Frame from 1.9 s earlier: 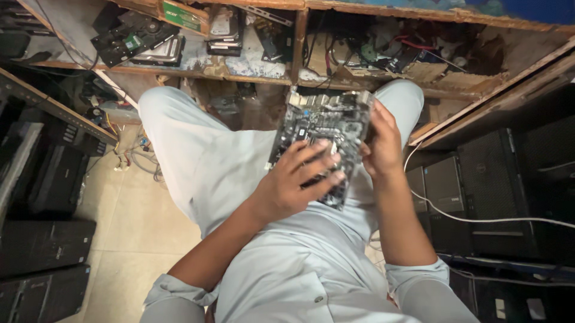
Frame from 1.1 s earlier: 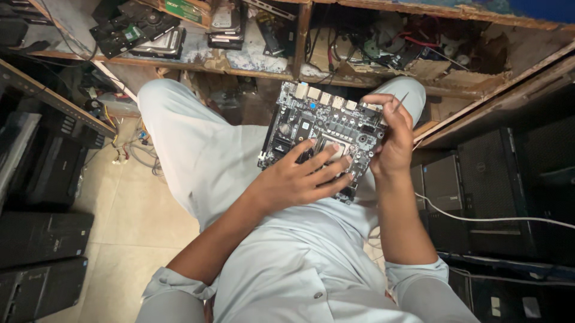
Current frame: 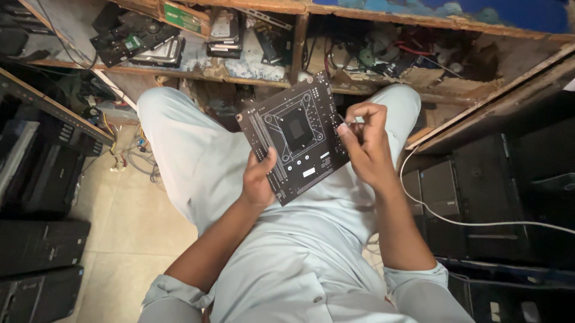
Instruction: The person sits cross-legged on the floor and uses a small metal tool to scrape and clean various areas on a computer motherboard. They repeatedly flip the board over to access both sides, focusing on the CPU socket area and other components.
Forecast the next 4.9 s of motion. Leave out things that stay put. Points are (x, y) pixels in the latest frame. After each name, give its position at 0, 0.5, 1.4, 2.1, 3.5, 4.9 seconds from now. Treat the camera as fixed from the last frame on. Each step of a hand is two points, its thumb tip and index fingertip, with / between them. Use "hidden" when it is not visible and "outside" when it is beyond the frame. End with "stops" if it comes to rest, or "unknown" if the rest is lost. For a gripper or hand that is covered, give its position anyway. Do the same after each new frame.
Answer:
small metal tweezers: (354, 123) (343, 131) (318, 135) (322, 135) stops
left hand: (271, 151)/(280, 138) (267, 146)/(287, 131) (268, 158)/(271, 141) (271, 161)/(273, 143) (275, 166)/(277, 149) (276, 164)/(280, 145)
right hand: (342, 128)/(357, 113) (343, 132)/(338, 109) (314, 138)/(322, 129) (317, 137)/(321, 132) (319, 135)/(324, 131) (322, 134)/(326, 130)

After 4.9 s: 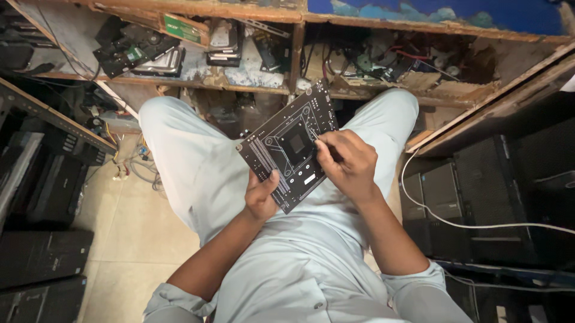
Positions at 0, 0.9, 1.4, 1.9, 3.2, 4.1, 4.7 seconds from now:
black computer motherboard: (291, 146) (291, 149) (292, 150) (295, 150) (283, 142) stops
small metal tweezers: (321, 141) (320, 141) (321, 140) (323, 139) (317, 144) (326, 136) (335, 130)
left hand: (274, 172)/(277, 152) (275, 173)/(279, 154) (275, 173)/(279, 153) (278, 176)/(284, 159) (262, 168)/(265, 150) (258, 163)/(265, 146) (255, 158)/(263, 142)
right hand: (318, 143)/(322, 138) (317, 142)/(322, 137) (318, 141)/(324, 136) (321, 139)/(325, 135) (314, 146)/(318, 141) (330, 139)/(332, 134) (330, 135)/(334, 112)

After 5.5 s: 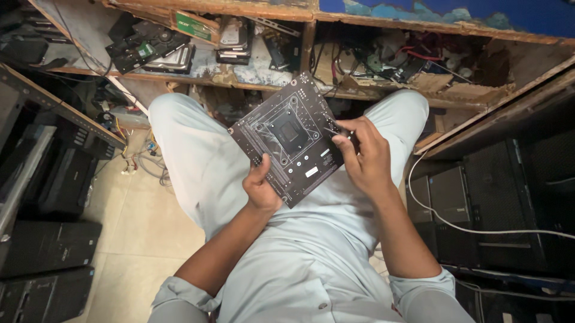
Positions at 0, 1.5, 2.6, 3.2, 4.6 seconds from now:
black computer motherboard: (290, 140) (293, 141) (289, 142) (290, 142) (333, 152)
small metal tweezers: (340, 132) (326, 139) (322, 142) (322, 141) hidden
left hand: (264, 155)/(273, 136) (273, 167)/(276, 149) (276, 173)/(276, 151) (278, 175)/(276, 152) (333, 190)/(350, 176)
right hand: (336, 136)/(340, 125) (326, 141)/(332, 139) (316, 139)/(327, 145) (315, 138)/(324, 145) (401, 122)/(353, 122)

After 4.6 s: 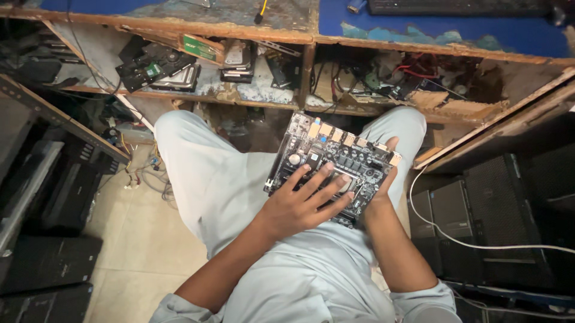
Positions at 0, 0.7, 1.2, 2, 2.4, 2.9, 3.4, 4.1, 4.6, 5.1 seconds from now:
black computer motherboard: (332, 169) (343, 178) (295, 144) (323, 178) (318, 180) (300, 161) (340, 178) (340, 179) (319, 169) (304, 166)
small metal tweezers: hidden hidden (353, 142) (400, 144) (371, 131) (327, 151) hidden hidden hidden (327, 146)
left hand: (332, 207)/(348, 192) (326, 198)/(340, 188) (285, 167)/(283, 158) (291, 199)/(306, 174) (284, 174)/(307, 166) (281, 183)/(292, 163) (329, 214)/(351, 194) (326, 219)/(343, 196) (314, 205)/(311, 168) (309, 196)/(299, 167)
right hand: (398, 139)/(351, 139) (379, 141)/(345, 138) (339, 149)/(335, 150) (359, 149)/(361, 147) (349, 147)/(365, 120) (328, 157)/(326, 142) (325, 174)/(309, 172) (333, 172)/(319, 167) (340, 151)/(327, 141) (340, 153)/(325, 149)

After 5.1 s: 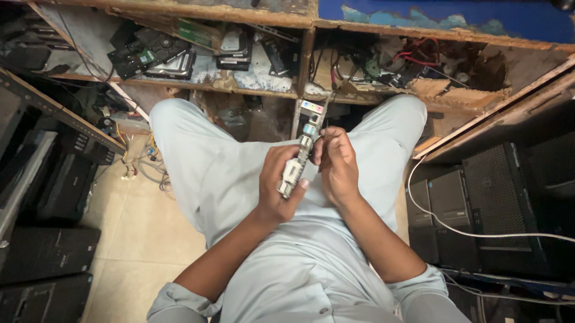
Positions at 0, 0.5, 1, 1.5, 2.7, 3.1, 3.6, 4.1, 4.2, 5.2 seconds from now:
black computer motherboard: (302, 151) (306, 157) (309, 164) (309, 164) (311, 164) (312, 164) (312, 165) stops
small metal tweezers: (324, 131) (323, 143) (320, 147) (319, 146) (317, 150) (318, 149) (318, 151) (313, 153) stops
left hand: (306, 181)/(297, 151) (289, 168)/(288, 151) (289, 168)/(290, 153) (288, 167)/(288, 154) (292, 167)/(294, 152) (292, 168)/(295, 153) stops
right hand: (337, 138)/(322, 134) (324, 147)/(325, 138) (329, 152)/(323, 143) (329, 149)/(324, 141) (323, 152)/(323, 146) (323, 151)/(323, 146) (321, 152)/(322, 147) (316, 156)/(319, 150) stops

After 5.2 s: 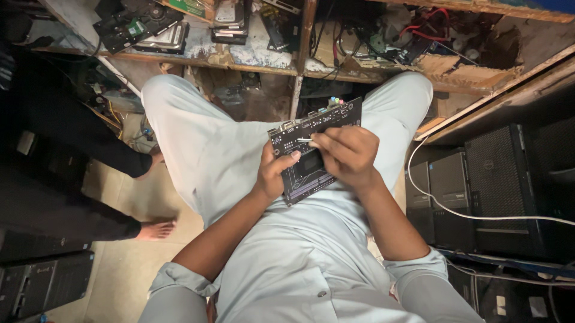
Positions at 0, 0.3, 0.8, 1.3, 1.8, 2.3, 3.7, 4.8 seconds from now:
black computer motherboard: (315, 151) (316, 151) (318, 152) (318, 152) (317, 151) (316, 149) (304, 136) (284, 97)
small metal tweezers: (311, 141) (323, 131) (327, 129) (327, 131) (327, 131) (337, 122) (366, 104) hidden
left hand: (295, 154)/(295, 136) (293, 155)/(297, 136) (295, 156)/(300, 138) (295, 156)/(300, 137) (294, 155)/(297, 136) (292, 155)/(294, 138) (276, 143)/(282, 120) (256, 93)/(261, 92)
right hand: (316, 142)/(316, 136) (333, 132)/(330, 127) (332, 131)/(333, 125) (331, 130)/(332, 127) (333, 128)/(334, 125) (343, 124)/(343, 117) (377, 98)/(360, 94) (319, 106)/(319, 93)

